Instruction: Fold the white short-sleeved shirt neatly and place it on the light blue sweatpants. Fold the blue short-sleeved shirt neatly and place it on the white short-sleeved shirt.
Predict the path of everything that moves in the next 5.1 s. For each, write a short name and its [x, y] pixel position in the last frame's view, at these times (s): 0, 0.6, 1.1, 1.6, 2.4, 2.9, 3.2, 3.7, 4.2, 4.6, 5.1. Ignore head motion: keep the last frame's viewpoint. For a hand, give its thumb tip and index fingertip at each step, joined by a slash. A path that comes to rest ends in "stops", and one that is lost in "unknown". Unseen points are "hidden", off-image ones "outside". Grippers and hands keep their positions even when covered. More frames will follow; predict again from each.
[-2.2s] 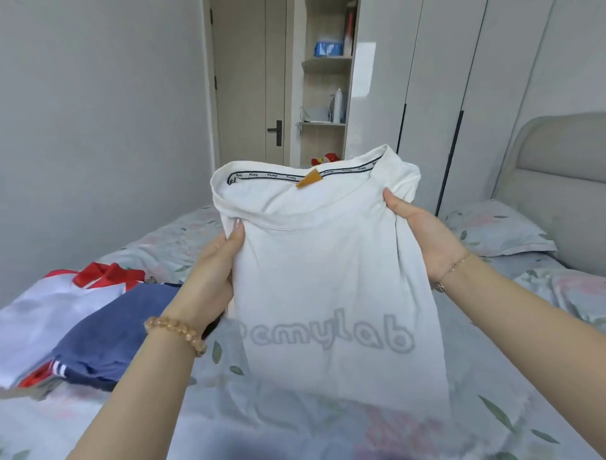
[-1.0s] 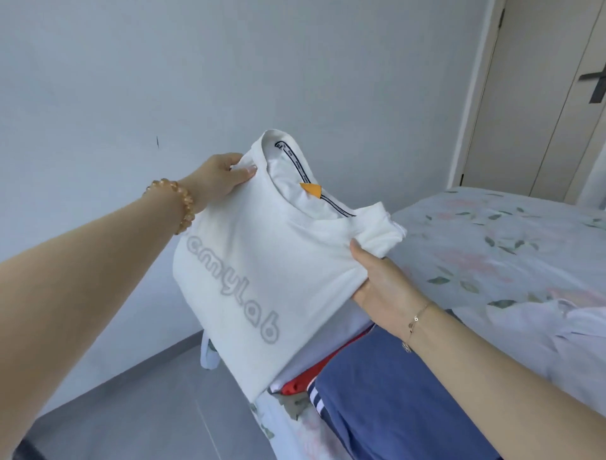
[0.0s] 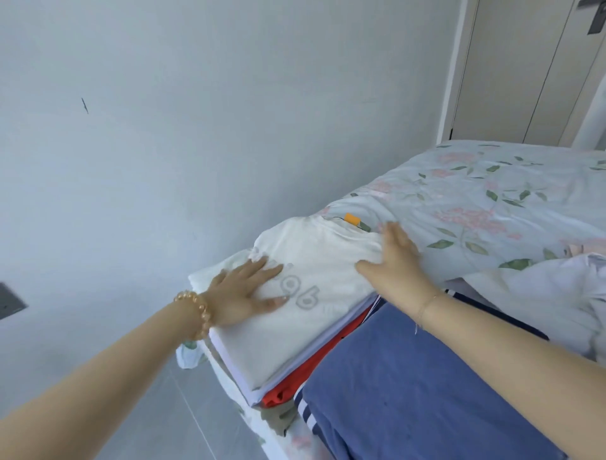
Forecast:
white short-sleeved shirt with gray lettering: [289, 294] [296, 297] [305, 403] [305, 403] hidden hidden hidden hidden hidden hidden hidden
left hand: [288, 301]/[284, 265] [293, 302]/[281, 262] outside unknown
right hand: [353, 262]/[379, 221] [334, 305]/[337, 272] outside unknown

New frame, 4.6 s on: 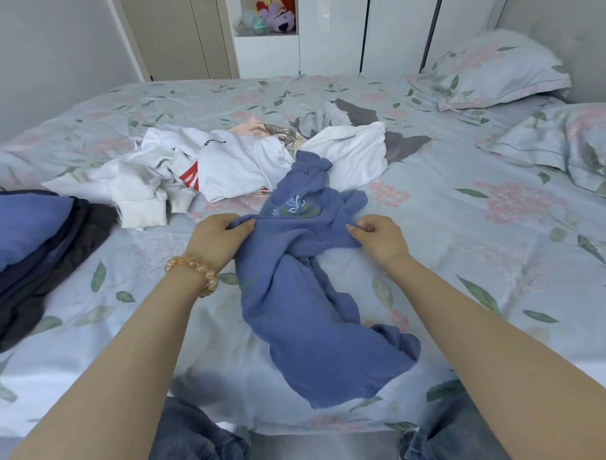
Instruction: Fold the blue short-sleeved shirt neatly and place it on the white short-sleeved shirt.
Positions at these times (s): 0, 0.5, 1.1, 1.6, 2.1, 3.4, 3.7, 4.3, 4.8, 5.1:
blue short-sleeved shirt with leaf embroidery: [303, 275] [327, 279] [341, 302] [339, 297] [373, 272] outside outside [434, 222] [387, 244] [387, 239]
left hand: [254, 220]/[241, 240] [299, 242]/[284, 254] [334, 253]/[326, 265] [309, 236]/[288, 239] [344, 207]/[317, 206] unknown
right hand: [346, 226]/[358, 234] [384, 250]/[398, 261] [360, 228]/[363, 221] [346, 202]/[355, 210] [463, 181]/[482, 194] unknown

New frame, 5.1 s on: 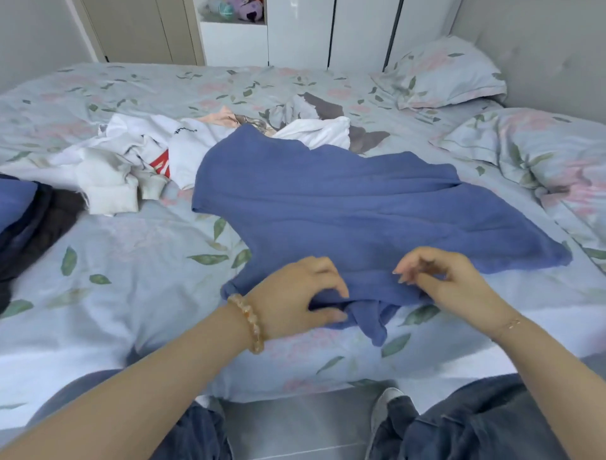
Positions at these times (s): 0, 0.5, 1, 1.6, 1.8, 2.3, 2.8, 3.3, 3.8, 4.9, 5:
blue short-sleeved shirt with leaf embroidery: [346, 218] [356, 226] [356, 230] [349, 226] [349, 227] [374, 241] [362, 212] [349, 205] [339, 217] [364, 216] [360, 221]
left hand: [342, 312]/[346, 297] [351, 360]/[358, 364] [381, 313]/[375, 309] [444, 311]/[417, 297] [423, 320]/[422, 289] [426, 341]/[439, 343] [398, 252]/[406, 249] [362, 233]/[363, 219] [375, 275]/[401, 239] [388, 251]/[383, 239] [380, 256]/[374, 254]
right hand: [418, 280]/[399, 279] [423, 300]/[423, 293] [450, 288]/[453, 302] [533, 232]/[524, 239] [543, 229]/[535, 230] [581, 286]/[584, 285] [549, 201]/[556, 201] [517, 206]/[515, 199] [504, 213]/[514, 220] [494, 240]/[484, 227] [483, 234]/[480, 233]

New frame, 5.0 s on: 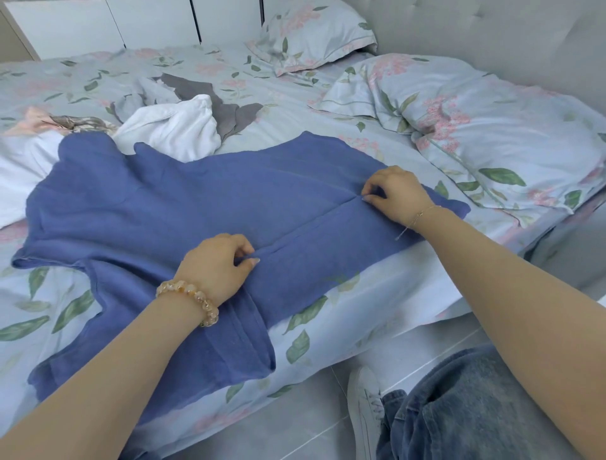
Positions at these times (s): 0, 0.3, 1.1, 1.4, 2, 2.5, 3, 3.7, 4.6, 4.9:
blue short-sleeved shirt with leaf embroidery: [232, 218] [239, 209] [232, 233] [225, 239] [201, 261] [207, 263] [219, 248] [220, 253] [233, 245] [228, 245]
left hand: [258, 255]/[252, 255] [258, 229]/[246, 215] [208, 257]/[215, 244] [115, 314]/[124, 318] [24, 404]/[39, 399] [22, 412]/[16, 423] [79, 342]/[44, 373] [50, 352]/[21, 370] [107, 260]/[99, 248] [82, 252]/[75, 217]
right hand: [368, 197]/[365, 196] [361, 190]/[354, 177] [349, 219]/[340, 197] [253, 385]/[206, 331] [127, 209]/[136, 217] [137, 229]/[156, 218] [189, 261]/[215, 254] [241, 265]/[210, 248] [164, 238]/[183, 234] [203, 222]/[191, 217]

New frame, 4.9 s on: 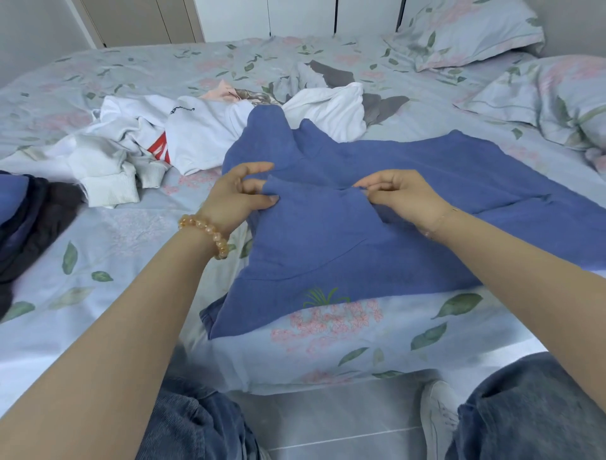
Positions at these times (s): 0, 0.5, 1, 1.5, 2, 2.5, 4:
blue short-sleeved shirt with leaf embroidery: [388, 223] [387, 217] [388, 216] [382, 224] [387, 225] [402, 221] [404, 242]
left hand: [276, 200]/[274, 171] [269, 272]/[276, 282] [322, 263]/[320, 249] [377, 154]/[375, 143] [367, 146]/[352, 146] [379, 131]/[370, 134] [362, 176]/[363, 175]
right hand: [366, 198]/[357, 191] [374, 267]/[354, 248] [389, 254]/[371, 240] [480, 152]/[469, 144] [467, 132]/[467, 131] [493, 119]/[487, 115] [450, 174]/[440, 175]

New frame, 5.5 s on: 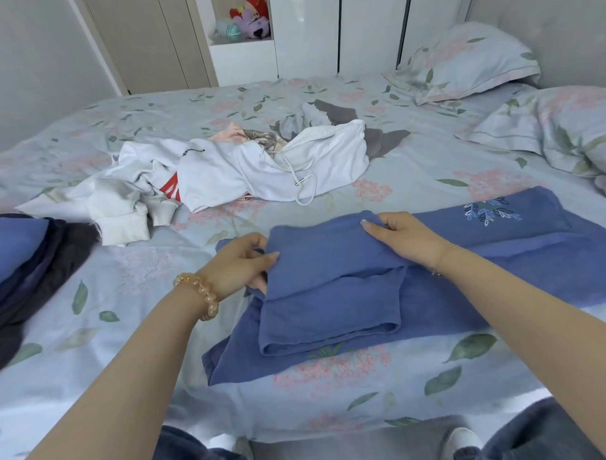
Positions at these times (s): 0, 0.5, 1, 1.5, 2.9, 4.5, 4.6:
blue short-sleeved shirt with leaf embroidery: [402, 280] [396, 286] [401, 281] [407, 279] [318, 300] [287, 235] [266, 250]
left hand: [280, 254]/[273, 260] [237, 234]/[230, 245] [257, 227]/[261, 207] [380, 275]/[378, 245] [217, 277]/[218, 300] [195, 203]/[213, 191] [208, 197]/[206, 217]
right hand: [355, 222]/[377, 245] [317, 269]/[303, 243] [358, 260]/[345, 245] [555, 219]/[590, 220] [267, 272]/[263, 268] [326, 56]/[286, 62] [297, 111]/[280, 119]

